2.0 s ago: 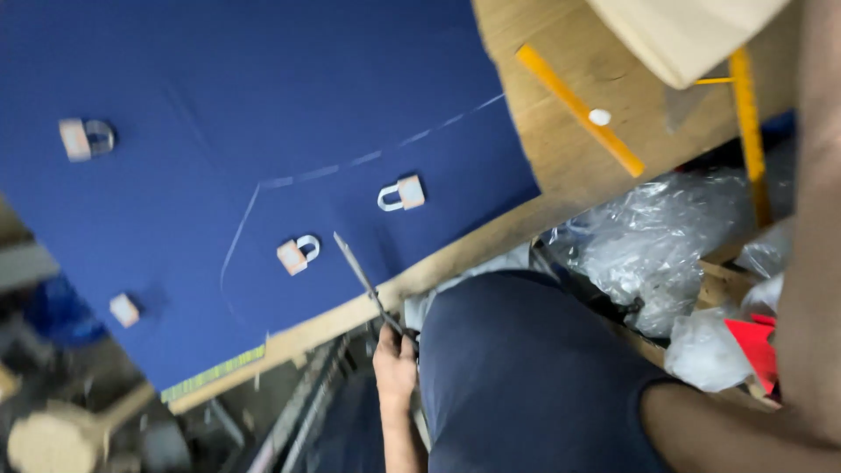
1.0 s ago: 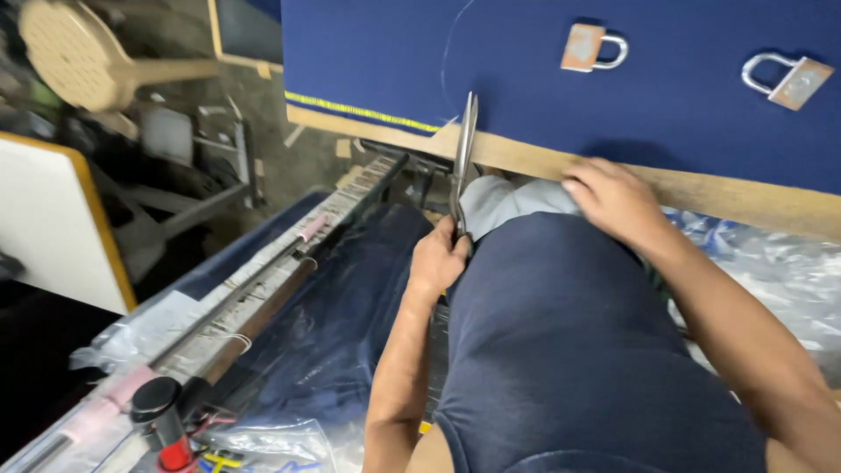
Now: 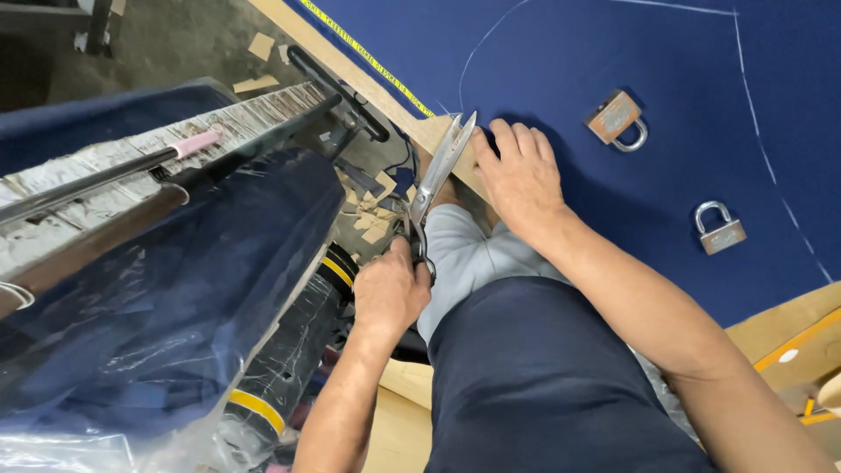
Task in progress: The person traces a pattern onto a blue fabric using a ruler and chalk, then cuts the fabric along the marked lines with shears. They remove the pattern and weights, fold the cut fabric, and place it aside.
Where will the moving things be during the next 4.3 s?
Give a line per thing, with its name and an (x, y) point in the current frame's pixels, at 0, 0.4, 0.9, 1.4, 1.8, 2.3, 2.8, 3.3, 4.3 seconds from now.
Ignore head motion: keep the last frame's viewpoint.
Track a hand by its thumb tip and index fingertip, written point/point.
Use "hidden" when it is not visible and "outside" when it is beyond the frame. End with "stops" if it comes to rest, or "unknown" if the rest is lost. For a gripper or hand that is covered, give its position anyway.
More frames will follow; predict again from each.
metal tailor's shears: (423, 202) (442, 206) (469, 203) (471, 192) (465, 189) (454, 182) (445, 167) (436, 154) (433, 124)
left hand: (423, 268)/(406, 267) (449, 267)/(440, 268) (479, 268)/(484, 253) (489, 258)/(492, 245) (479, 255)/(484, 243) (459, 251)/(467, 239) (442, 239)/(451, 227) (420, 225)/(432, 216) (398, 197)/(407, 195)
right hand: (476, 168)/(475, 131) (479, 167)/(475, 131) (483, 168)/(478, 132) (491, 158)/(479, 132) (494, 155)/(480, 131) (495, 156)/(479, 130) (498, 152)/(481, 127) (498, 147)/(484, 126) (496, 107)/(501, 61)

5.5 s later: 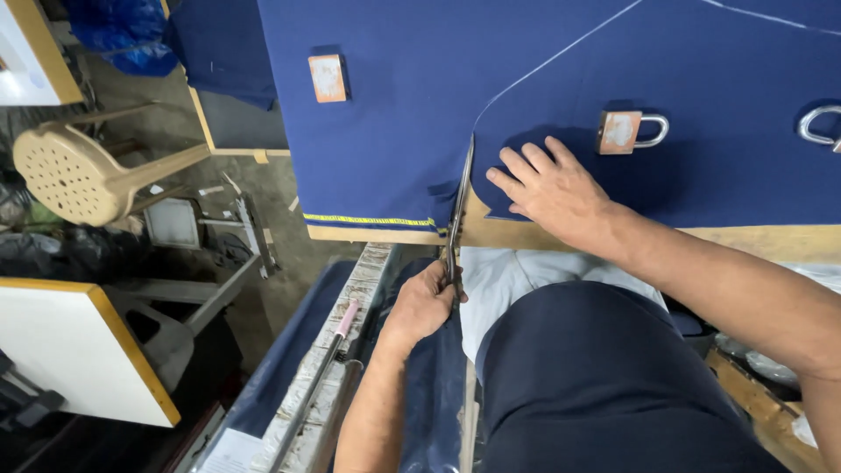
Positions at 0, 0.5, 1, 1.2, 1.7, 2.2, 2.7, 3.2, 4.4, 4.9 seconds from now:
metal tailor's shears: (457, 221) (447, 212) (438, 203) (433, 197) (425, 185) (421, 172) (424, 156) (432, 140) (478, 104) (501, 88)
left hand: (457, 287)/(461, 282) (439, 277)/(444, 275) (424, 267)/(426, 270) (416, 262)/(415, 266) (399, 252)/(397, 251) (391, 237)/(397, 233) (387, 216)/(397, 215) (387, 198)/(398, 197) (427, 151)/(440, 162) (450, 136)/(462, 148)
right hand: (513, 204)/(489, 167) (511, 203)/(492, 167) (509, 202)/(493, 168) (508, 202)/(492, 167) (507, 200)/(489, 166) (509, 202)/(493, 168) (511, 200)/(494, 162) (515, 186)/(496, 155) (623, 71)/outside (621, 74)/outside

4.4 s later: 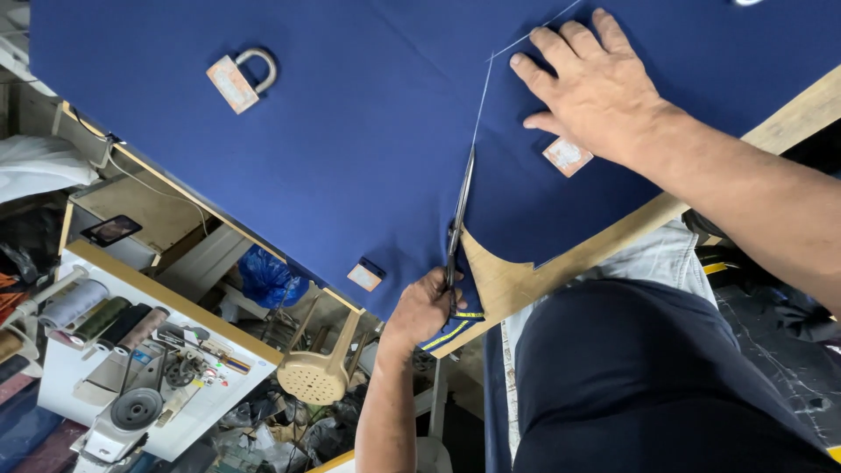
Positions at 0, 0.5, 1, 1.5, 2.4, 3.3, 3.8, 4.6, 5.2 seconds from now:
metal tailor's shears: (456, 229) (459, 212) (465, 196) (470, 178) (484, 171) (579, 132) (580, 128) (468, 159) (428, 125)
left hand: (447, 291)/(463, 284) (451, 275)/(466, 271) (455, 262)/(473, 257) (460, 248)/(476, 244) (499, 237)/(484, 238) (653, 166)/(645, 181) (657, 165)/(651, 172) (474, 226)/(469, 230) (403, 192)/(412, 189)
right hand: (529, 124)/(518, 55) (530, 127)/(519, 56) (531, 125)/(520, 55) (532, 125)/(521, 48) (539, 111)/(525, 45) (558, 73)/(533, 42) (559, 73)/(531, 41) (550, 125)/(523, 43) (538, 140)/(516, 51)

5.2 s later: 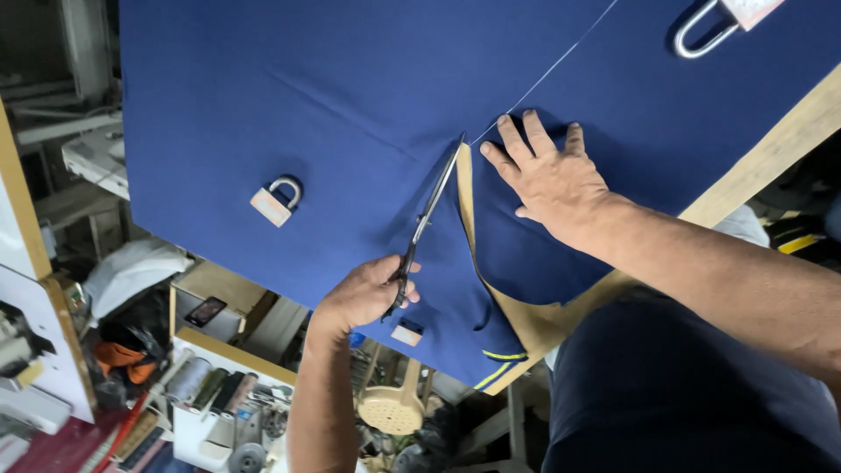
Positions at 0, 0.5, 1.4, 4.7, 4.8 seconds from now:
metal tailor's shears: (423, 222) (414, 217) (402, 212) (469, 154) (468, 154)
left hand: (411, 286)/(421, 276) (392, 278)/(408, 265) (377, 269)/(384, 270) (433, 213)/(449, 207) (433, 215)/(446, 209)
right hand: (525, 209)/(486, 145) (526, 206)/(488, 145) (526, 207)/(490, 145) outside outside

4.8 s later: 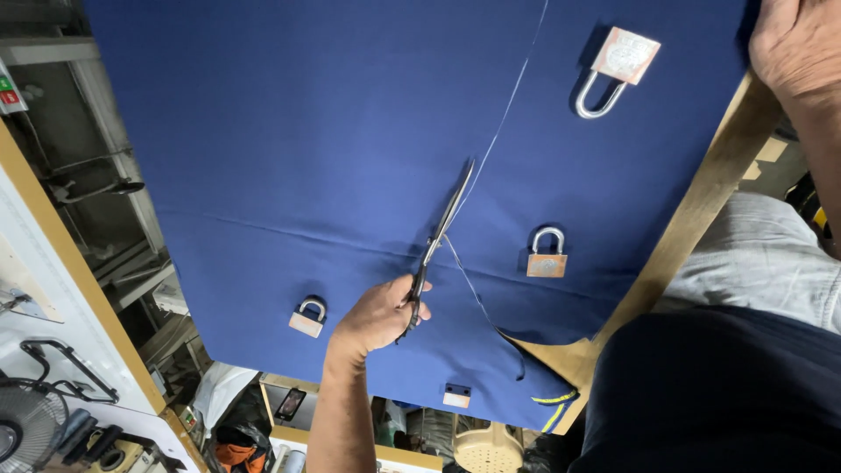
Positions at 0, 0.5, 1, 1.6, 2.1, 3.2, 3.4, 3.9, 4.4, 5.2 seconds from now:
metal tailor's shears: (434, 242) (438, 233) (443, 219) (456, 196) (465, 176) (487, 135) (487, 134) (501, 109) (510, 79) (516, 52)
left hand: (417, 308)/(432, 291) (419, 292)/(440, 278) (425, 282)/(444, 269) (435, 265)/(457, 250) (451, 245)/(466, 233) (477, 206)/(492, 195) (474, 207)/(493, 195) (490, 186)/(508, 174) (503, 159)/(517, 150) (504, 131)/(521, 122)

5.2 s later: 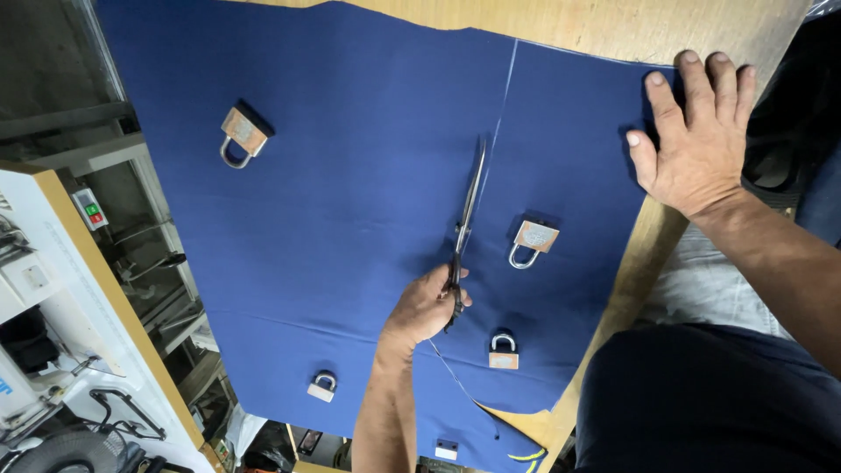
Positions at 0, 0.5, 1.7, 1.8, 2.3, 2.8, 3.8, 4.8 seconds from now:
metal tailor's shears: (463, 231) (467, 218) (476, 181) (476, 177) (476, 166) (477, 133) (374, 219) (385, 214)
large blue fabric sheet: (365, 230) (365, 230) (365, 230) (365, 230) (365, 230) (365, 230) (365, 230) (363, 296)
left hand: (453, 292)/(469, 276) (460, 278)/(476, 263) (474, 243)/(488, 230) (475, 240)/(489, 228) (479, 229)/(492, 218) (485, 201)/(496, 194) (419, 287)/(408, 286) (403, 365)/(377, 379)

